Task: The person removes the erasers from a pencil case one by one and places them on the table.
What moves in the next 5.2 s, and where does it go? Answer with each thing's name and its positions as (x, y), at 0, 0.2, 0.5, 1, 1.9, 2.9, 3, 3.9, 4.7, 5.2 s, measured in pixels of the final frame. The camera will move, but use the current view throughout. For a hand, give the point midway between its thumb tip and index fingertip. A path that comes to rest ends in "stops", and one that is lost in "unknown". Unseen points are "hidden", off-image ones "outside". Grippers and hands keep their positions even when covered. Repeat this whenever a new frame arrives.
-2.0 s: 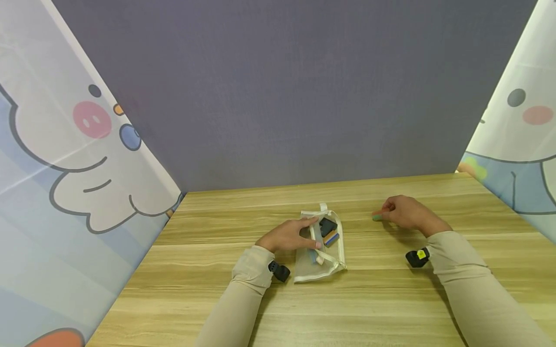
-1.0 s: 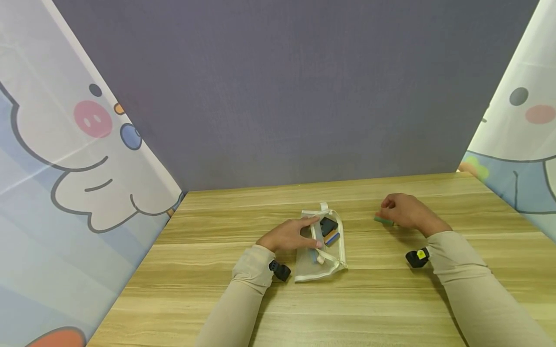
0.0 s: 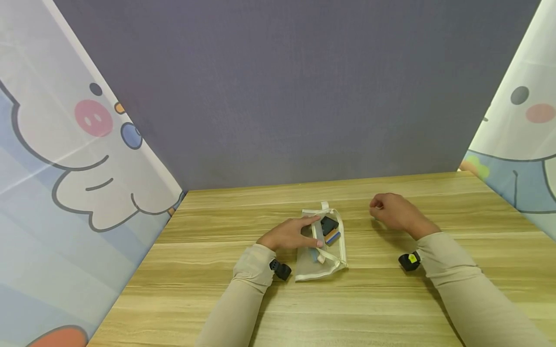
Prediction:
right hand: (373, 210) (370, 211) (362, 211) (352, 217) (338, 235) (334, 242) stops

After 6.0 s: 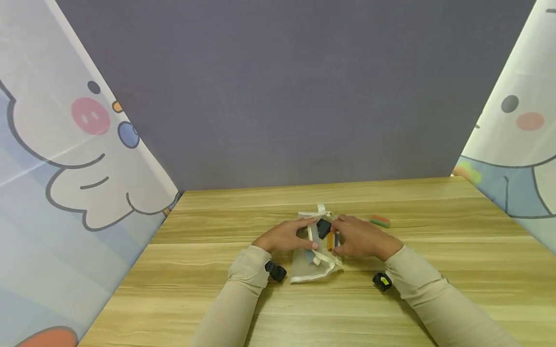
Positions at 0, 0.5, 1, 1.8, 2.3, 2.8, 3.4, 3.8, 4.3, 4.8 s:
orange and blue eraser: (333, 241) (333, 241) (333, 241) (333, 238) (333, 235) (333, 235) (335, 227) (342, 227) (355, 223) (365, 219)
right hand: (333, 248) (333, 247) (332, 248) (332, 244) (335, 244) (335, 244) (335, 236) (344, 235) (356, 232) (366, 227)

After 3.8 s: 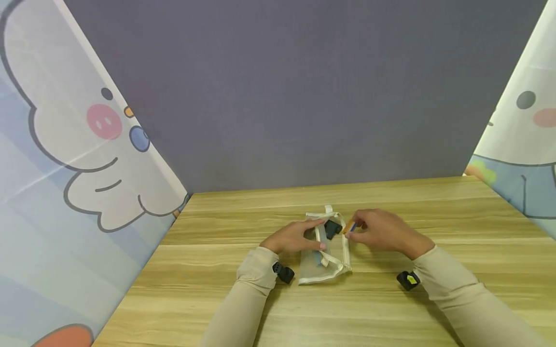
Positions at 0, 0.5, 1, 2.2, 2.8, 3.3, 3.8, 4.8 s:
orange and blue eraser: (350, 227) (363, 224) (374, 220) (382, 222) (384, 224) (389, 232) (395, 234) (395, 236)
right hand: (352, 236) (364, 233) (375, 228) (383, 229) (384, 235) (391, 242) (399, 244) (401, 245)

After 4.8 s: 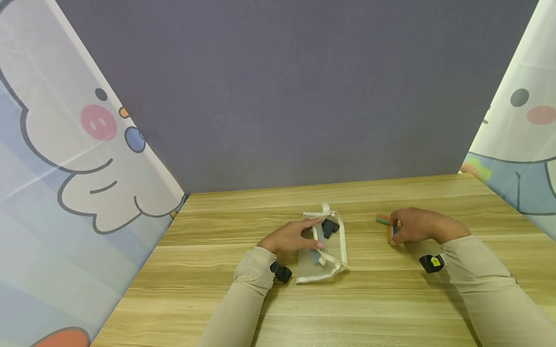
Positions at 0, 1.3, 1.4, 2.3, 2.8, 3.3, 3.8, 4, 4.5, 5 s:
translucent mesh pencil case with white trim: (322, 250) (322, 250) (322, 250) (323, 249) (326, 250) (330, 250) (333, 251) (334, 252) (334, 252) hidden
right hand: (398, 243) (390, 229) (388, 225) (369, 224) (361, 230) (351, 234) (347, 235) (345, 236) stops

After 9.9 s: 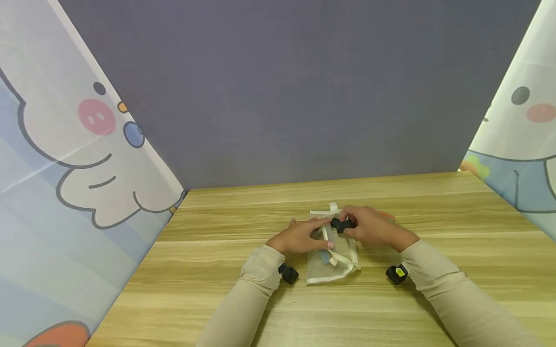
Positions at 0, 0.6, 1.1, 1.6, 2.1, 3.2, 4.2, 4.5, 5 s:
black eraser: (347, 224) (358, 212) (361, 211) (364, 210) (367, 215) (372, 223) stops
right hand: (345, 231) (359, 216) (362, 214) (367, 212) (367, 217) (371, 225) (377, 220) (379, 219) (382, 221)

